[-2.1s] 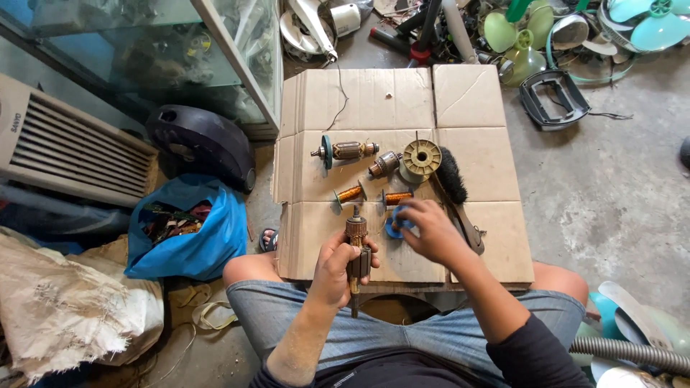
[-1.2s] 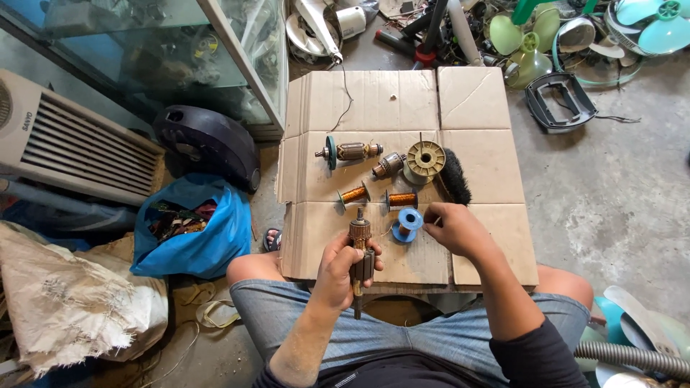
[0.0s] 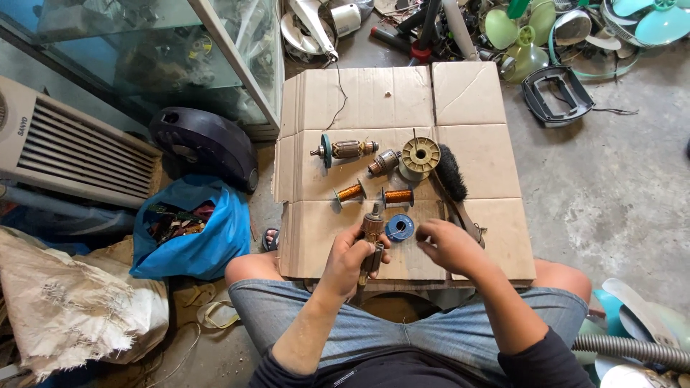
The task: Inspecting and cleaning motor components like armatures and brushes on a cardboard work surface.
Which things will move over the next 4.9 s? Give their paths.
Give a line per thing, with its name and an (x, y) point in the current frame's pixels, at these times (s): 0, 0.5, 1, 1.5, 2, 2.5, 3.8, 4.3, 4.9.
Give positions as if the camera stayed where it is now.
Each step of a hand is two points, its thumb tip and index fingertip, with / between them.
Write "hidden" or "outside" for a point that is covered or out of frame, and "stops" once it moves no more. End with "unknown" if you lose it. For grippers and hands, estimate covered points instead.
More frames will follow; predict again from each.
motor armature with long bare shaft: (370, 252) (367, 258) (360, 258) (361, 257) (362, 257) (362, 258) (364, 264) (363, 264) (357, 260)
left hand: (374, 245)/(387, 239) (371, 250)/(381, 243) (364, 250)/(376, 245) (365, 250)/(375, 244) (365, 251)/(375, 244) (364, 249)/(374, 244) (364, 259)/(378, 242) (362, 259)/(378, 242) (356, 254)/(371, 240)
right hand: (422, 246)/(421, 242) (403, 211)/(406, 205) (408, 208)/(409, 206) (410, 202)/(410, 202) (390, 214)/(392, 208) (414, 236)/(416, 231) (400, 194)/(394, 191) (432, 208)/(433, 217) (424, 247)/(423, 251)

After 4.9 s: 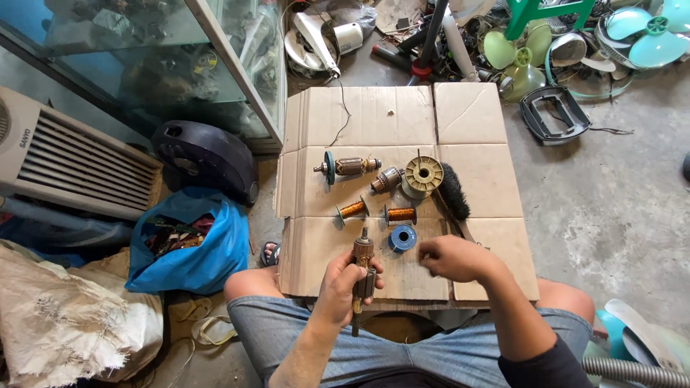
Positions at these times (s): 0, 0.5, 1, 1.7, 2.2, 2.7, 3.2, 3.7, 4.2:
motor armature with long bare shaft: (361, 277) (362, 276) (359, 278) (369, 280) (387, 285) (391, 280) (391, 277) (395, 272) (401, 277)
small blue wire spool: (402, 238) (402, 238) (402, 238) (401, 246) (416, 263) stops
left hand: (360, 272)/(375, 257) (361, 271)/(376, 254) (357, 270)/(371, 254) (368, 276)/(385, 259) (386, 281)/(402, 266) (392, 273)/(402, 263) (381, 261)/(393, 252) (384, 253)/(398, 252) (399, 264)/(410, 261)
right hand: (428, 264)/(426, 268) (392, 233)/(381, 226) (461, 241)/(449, 216) (399, 256)/(393, 231) (430, 276)/(433, 238) (409, 286)/(405, 271) (412, 296)/(404, 277) (410, 301)/(404, 291) (416, 289)/(412, 278)

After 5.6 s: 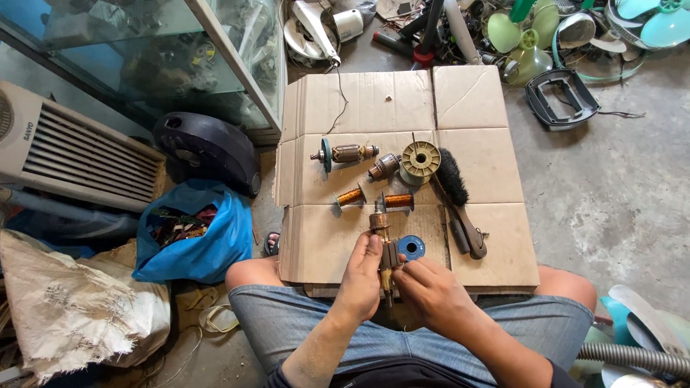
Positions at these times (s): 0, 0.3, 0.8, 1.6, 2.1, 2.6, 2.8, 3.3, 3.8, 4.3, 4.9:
motor armature with long bare shaft: (386, 254) (389, 257) (397, 266) (387, 258) (390, 263) (393, 269) (397, 271) (396, 271) (395, 268) (385, 260) (389, 263)
left hand: (374, 238)/(389, 235) (384, 243)/(396, 241) (394, 256)/(405, 242) (375, 239)/(389, 237) (387, 251)/(396, 253) (388, 251)/(400, 256) (392, 255)/(404, 258) (390, 258)/(406, 251) (389, 260)/(400, 245) (377, 246)/(390, 241) (385, 251)/(396, 247)
right hand: (400, 289)/(392, 277) (403, 278)/(398, 267) (409, 256)/(408, 247) (397, 283)/(392, 272) (399, 277)/(399, 259) (403, 277)/(402, 263) (399, 285)/(398, 266) (407, 260)/(406, 252) (412, 260)/(413, 257) (403, 273)/(399, 265) (399, 275)/(394, 264)

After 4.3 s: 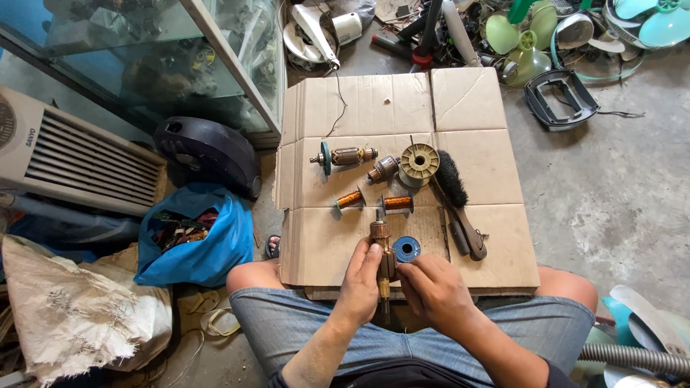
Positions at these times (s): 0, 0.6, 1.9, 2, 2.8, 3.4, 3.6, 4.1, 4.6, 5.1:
left hand: (375, 248)/(389, 244) (383, 254)/(395, 250) (375, 240)/(385, 233) (375, 239)/(384, 228) (393, 252)/(404, 246) (396, 264)/(403, 250) (380, 260)/(389, 248) (376, 255)/(389, 248) (381, 259)/(390, 251) (392, 262)/(395, 257)
right hand: (402, 276)/(398, 268) (398, 278)/(392, 267) (402, 274)/(398, 263) (402, 274)/(397, 264) (405, 260)/(401, 252) (411, 264)/(409, 259) (432, 261)/(413, 243) (414, 265)/(405, 244) (417, 256)/(413, 239) (417, 263)/(415, 244)

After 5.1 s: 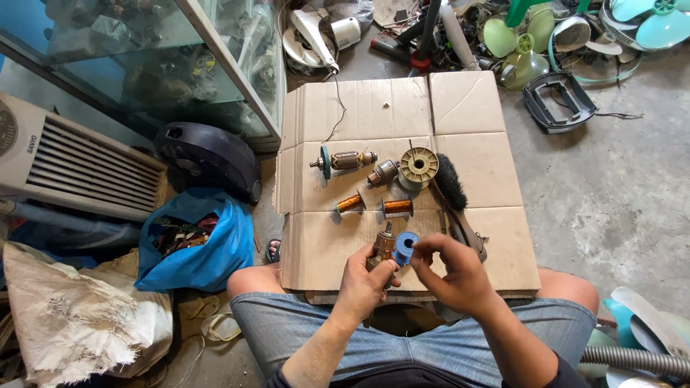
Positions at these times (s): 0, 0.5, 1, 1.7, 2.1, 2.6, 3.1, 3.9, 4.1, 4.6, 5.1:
small blue wire spool: (404, 249) (394, 232) stops
left hand: (393, 264)/(395, 260) (386, 257)/(392, 251) (384, 259)/(386, 255) (381, 257)/(383, 257) (387, 265)/(390, 262) (388, 262)/(389, 259) (382, 260)/(386, 256) (384, 262)/(389, 261) (381, 267)/(386, 264) (381, 268)/(386, 265) (373, 257)/(377, 254)
right hand: (417, 265)/(415, 247) (407, 279)/(402, 271) (401, 262)/(393, 253) (401, 268)/(405, 271) (397, 255)/(397, 260) (394, 260)/(393, 263) (405, 260)/(401, 256) (403, 258)/(398, 259) (403, 264)/(404, 268) (414, 263)/(423, 269) (412, 259)/(416, 262)

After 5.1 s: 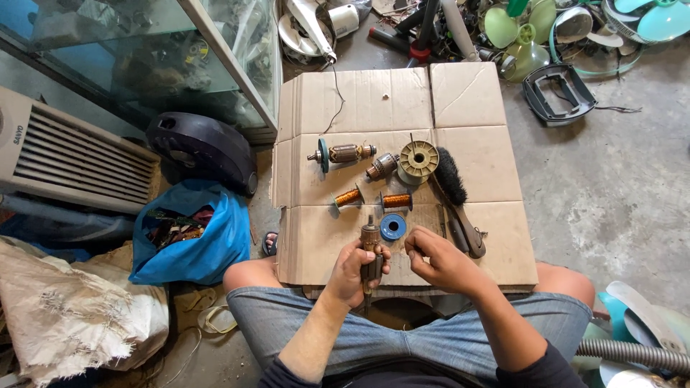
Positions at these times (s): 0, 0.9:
right hand: (411, 253)/(415, 257) (409, 269)/(406, 263)

